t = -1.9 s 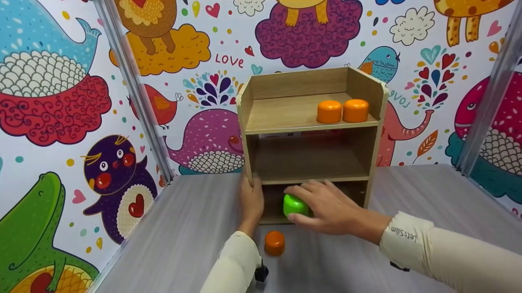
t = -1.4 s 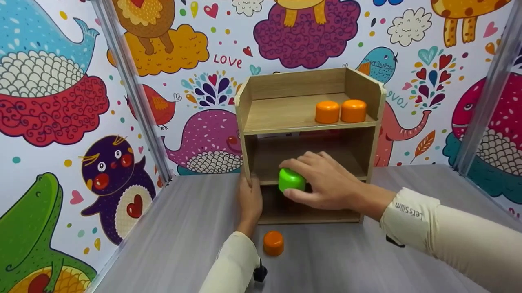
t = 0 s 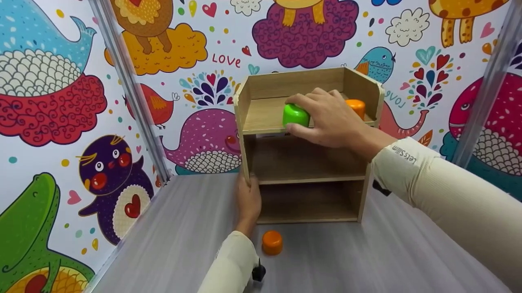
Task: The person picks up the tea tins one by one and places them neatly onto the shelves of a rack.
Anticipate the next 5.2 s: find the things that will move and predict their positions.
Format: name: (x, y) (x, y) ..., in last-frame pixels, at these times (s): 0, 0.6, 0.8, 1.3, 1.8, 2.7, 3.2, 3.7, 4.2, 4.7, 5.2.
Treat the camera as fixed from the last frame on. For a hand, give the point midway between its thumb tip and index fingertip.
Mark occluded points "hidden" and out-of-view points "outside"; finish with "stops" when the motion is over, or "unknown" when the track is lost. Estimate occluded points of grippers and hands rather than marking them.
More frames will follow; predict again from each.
green tea tin: (296, 116) (297, 101) (297, 98) (301, 105) (302, 110) stops
right hand: (286, 118) (287, 103) (288, 101) (293, 106) (293, 112) (292, 116) (298, 99) (310, 93) (302, 137) (292, 185) (275, 218)

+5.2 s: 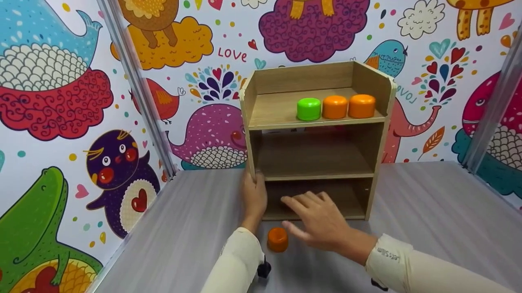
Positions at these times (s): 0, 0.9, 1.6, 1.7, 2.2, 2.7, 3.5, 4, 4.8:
orange tea tin: (277, 239) (277, 239) (277, 240) (277, 240) (277, 240) (277, 239) (280, 231) (274, 212) (267, 162)
right hand: (281, 215) (272, 241) (272, 246) (271, 245) (271, 245) (271, 245) (275, 236) (266, 217) (260, 165)

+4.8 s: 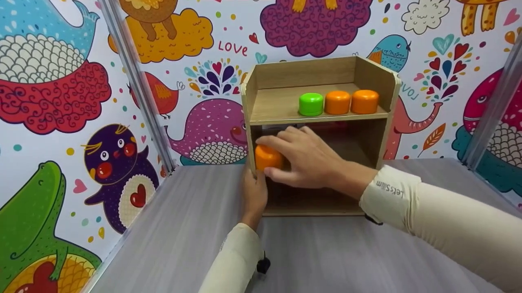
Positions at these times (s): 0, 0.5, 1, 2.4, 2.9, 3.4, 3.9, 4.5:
orange tea tin: (268, 158) (273, 122) (277, 102) (281, 107) stops
right hand: (261, 161) (264, 123) (268, 104) (273, 106) (273, 107) (276, 102) (328, 76) (383, 86)

